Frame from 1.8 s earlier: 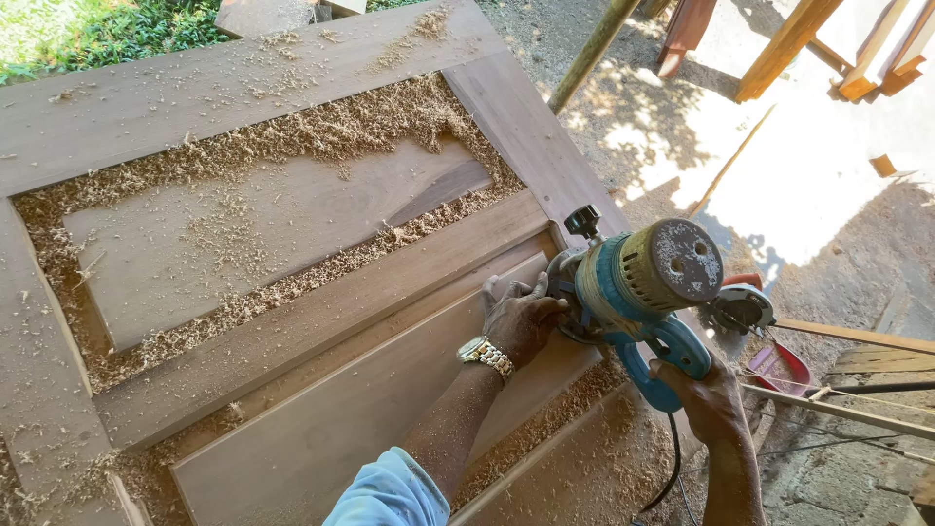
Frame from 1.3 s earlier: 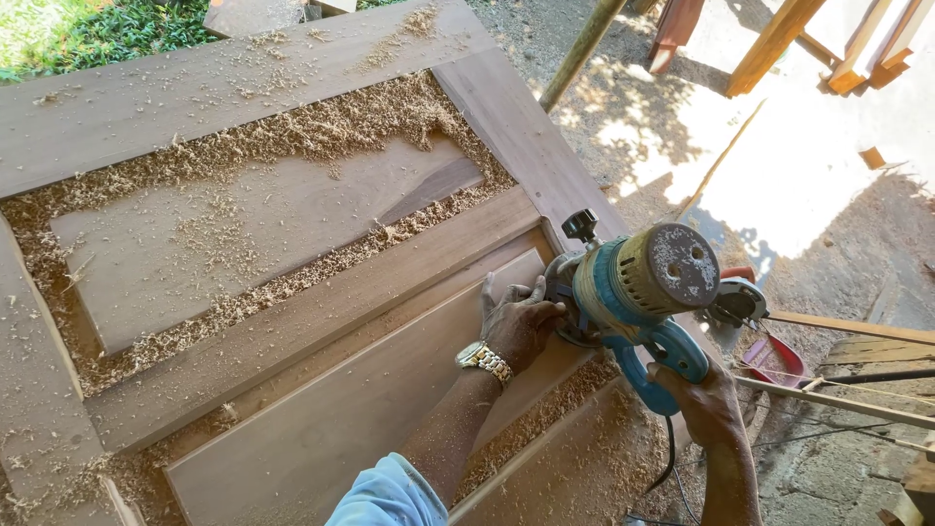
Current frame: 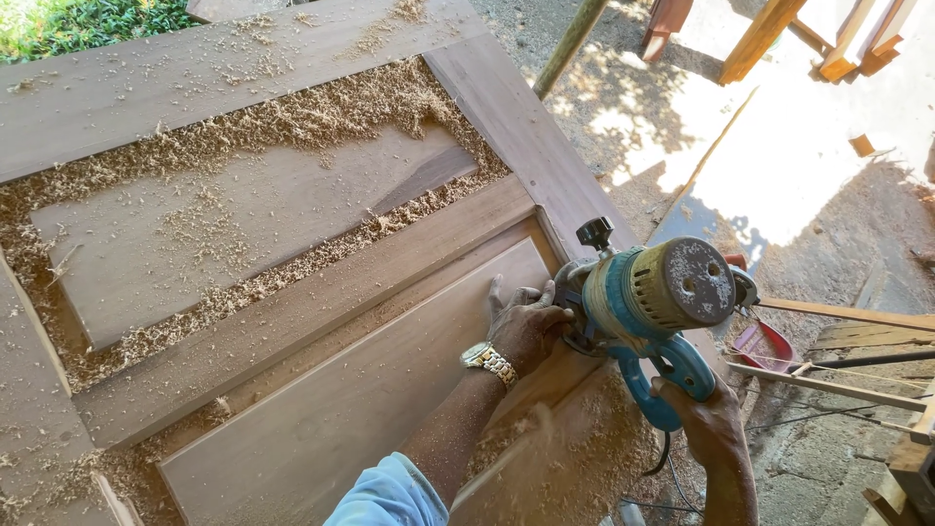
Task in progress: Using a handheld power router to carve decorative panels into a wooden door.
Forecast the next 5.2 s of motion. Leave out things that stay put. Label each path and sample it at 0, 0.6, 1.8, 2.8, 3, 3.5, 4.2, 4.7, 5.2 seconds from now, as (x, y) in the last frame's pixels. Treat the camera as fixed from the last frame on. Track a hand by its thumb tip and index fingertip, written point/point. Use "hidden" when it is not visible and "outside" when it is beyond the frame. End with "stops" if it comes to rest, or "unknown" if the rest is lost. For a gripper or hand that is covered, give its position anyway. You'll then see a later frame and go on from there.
teal handheld power router: (637, 298) (651, 306) (659, 328) (659, 332) (644, 334) (644, 340) (640, 342) (626, 365) (588, 395)
left hand: (562, 327)/(571, 318) (566, 340)/(582, 321) (583, 350)/(592, 344) (586, 351)/(596, 345) (577, 349)/(585, 349) (577, 355)/(586, 351) (579, 357)/(586, 354) (562, 377)/(572, 367) (519, 412)/(531, 400)
right hand: (656, 384)/(666, 371) (665, 393)/(675, 378) (674, 417)/(683, 404) (671, 419)/(682, 400) (652, 418)/(664, 398) (648, 427)/(660, 407) (645, 431)/(665, 406) (628, 459)/(653, 427) (588, 504)/(614, 470)

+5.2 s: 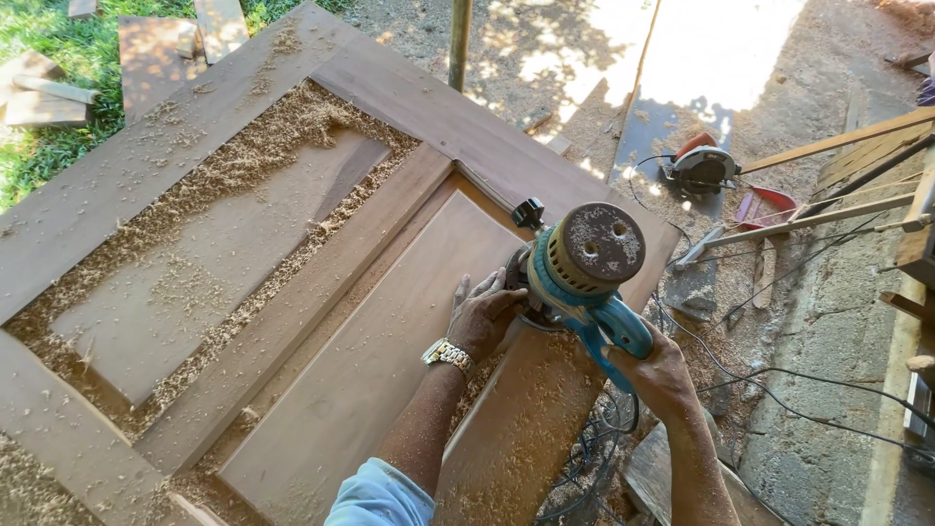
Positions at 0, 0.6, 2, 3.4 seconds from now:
teal handheld power router: (570, 269) (541, 316) (483, 391) (430, 474)
left hand: (519, 307)/(526, 295) (499, 355)/(496, 344) (436, 430)/(435, 417) (382, 520)/(383, 501)
right hand: (601, 352)/(619, 319) (574, 408)/(590, 366) (518, 492)/(531, 439) outside/(480, 521)

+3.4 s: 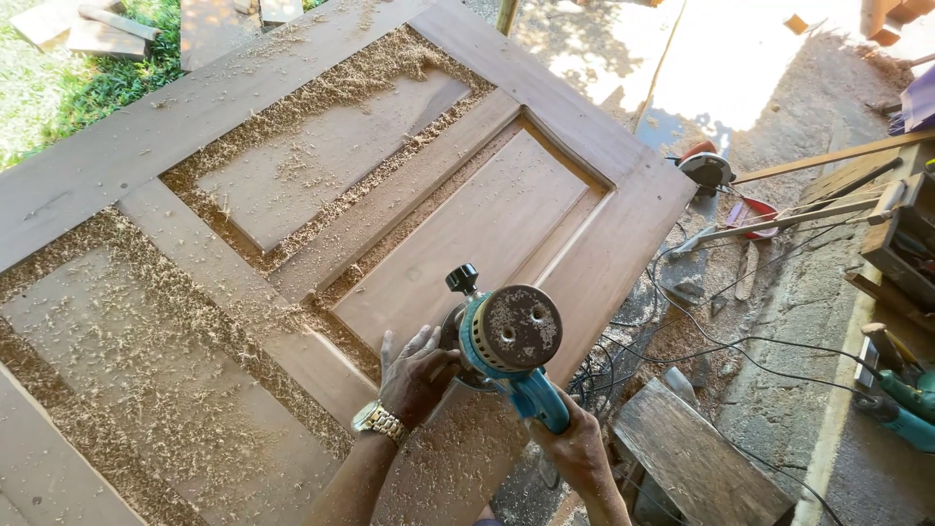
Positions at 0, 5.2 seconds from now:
teal handheld power router: (501, 340) (524, 442)
left hand: (457, 373)/(458, 360) (478, 379)/(447, 407)

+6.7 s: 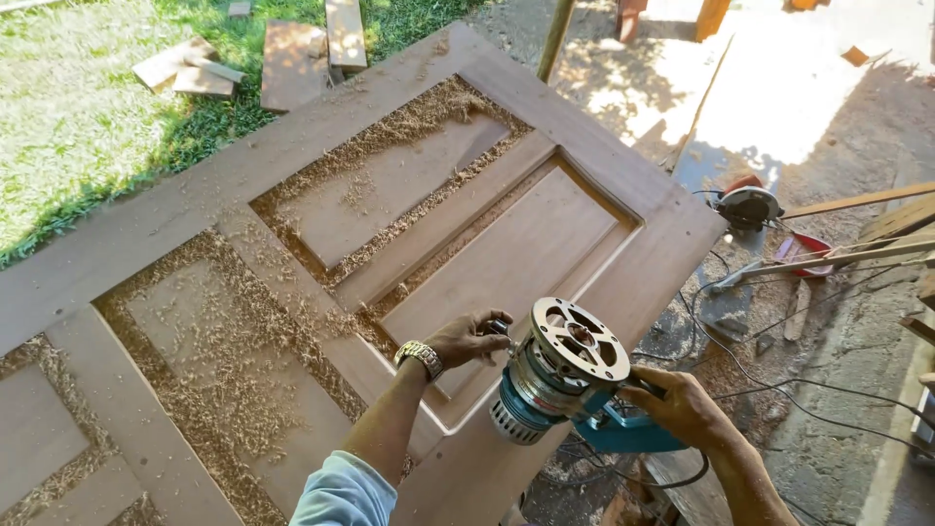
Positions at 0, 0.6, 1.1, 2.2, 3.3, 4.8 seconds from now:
teal handheld power router: (555, 377) (552, 375) (548, 375) (548, 365) (542, 362) (540, 385)
left hand: (512, 331)/(508, 329) (505, 316)/(491, 348) (486, 309)/(491, 331) (529, 402)/(508, 349) (505, 383)/(497, 342) (489, 360)/(492, 336)
right hand: (627, 395)/(624, 370) (624, 400)/(620, 374) (617, 395)/(614, 370) (615, 387)/(614, 365) (604, 385)/(600, 360) (606, 400)/(594, 375)

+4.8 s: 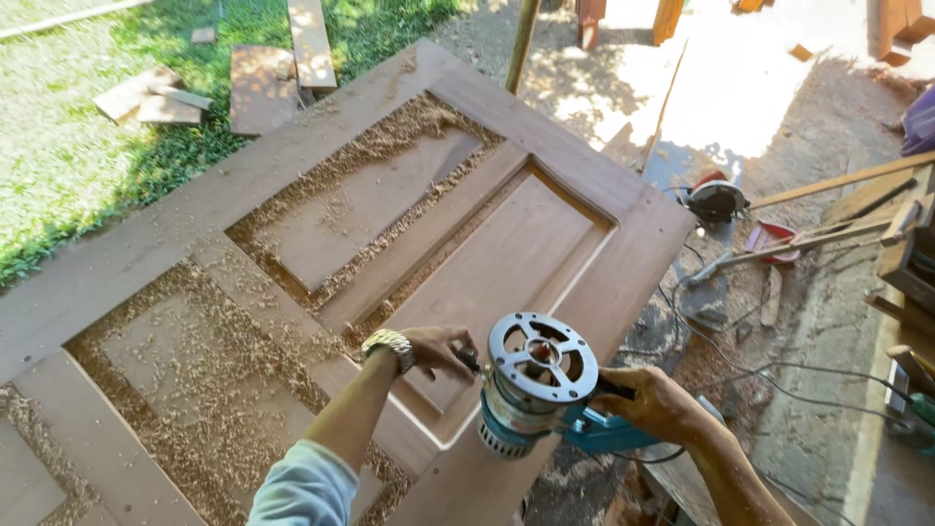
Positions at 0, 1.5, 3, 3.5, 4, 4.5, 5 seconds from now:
teal handheld power router: (529, 392) (528, 377) (524, 364) (524, 365) (525, 364) (528, 355) (531, 353)
left hand: (476, 370)/(477, 347) (491, 339)/(485, 339) (488, 336)/(483, 333) stops
right hand: (594, 401)/(580, 377) (591, 382)/(584, 363) (586, 361)/(587, 337) (587, 353)/(588, 329) (589, 360)/(589, 328) (589, 351)/(598, 317) (568, 395)/(586, 346)

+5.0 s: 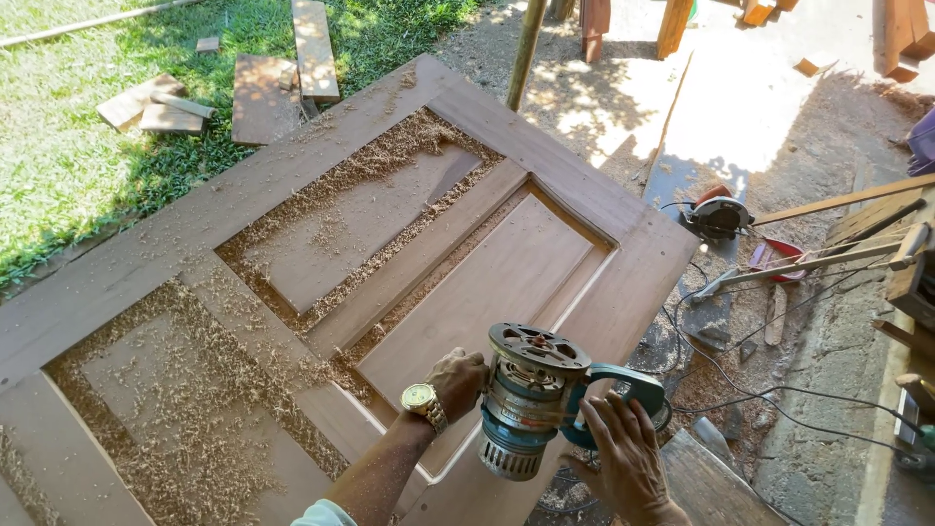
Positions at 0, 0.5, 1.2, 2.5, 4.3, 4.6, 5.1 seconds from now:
teal handheld power router: (529, 400) (523, 388) (534, 388) (561, 324) (563, 181) (544, 188) (556, 171)
left hand: (481, 374)/(480, 381) (479, 366)/(474, 372) (489, 368)/(483, 372) (532, 295)/(531, 258) unknown
right hand: (570, 449)/(588, 397) (591, 408)/(580, 365) (606, 411)/(589, 371) (599, 380)/(608, 345) (594, 213)/(610, 193) (574, 216)/(578, 198) (594, 205)/(597, 202)

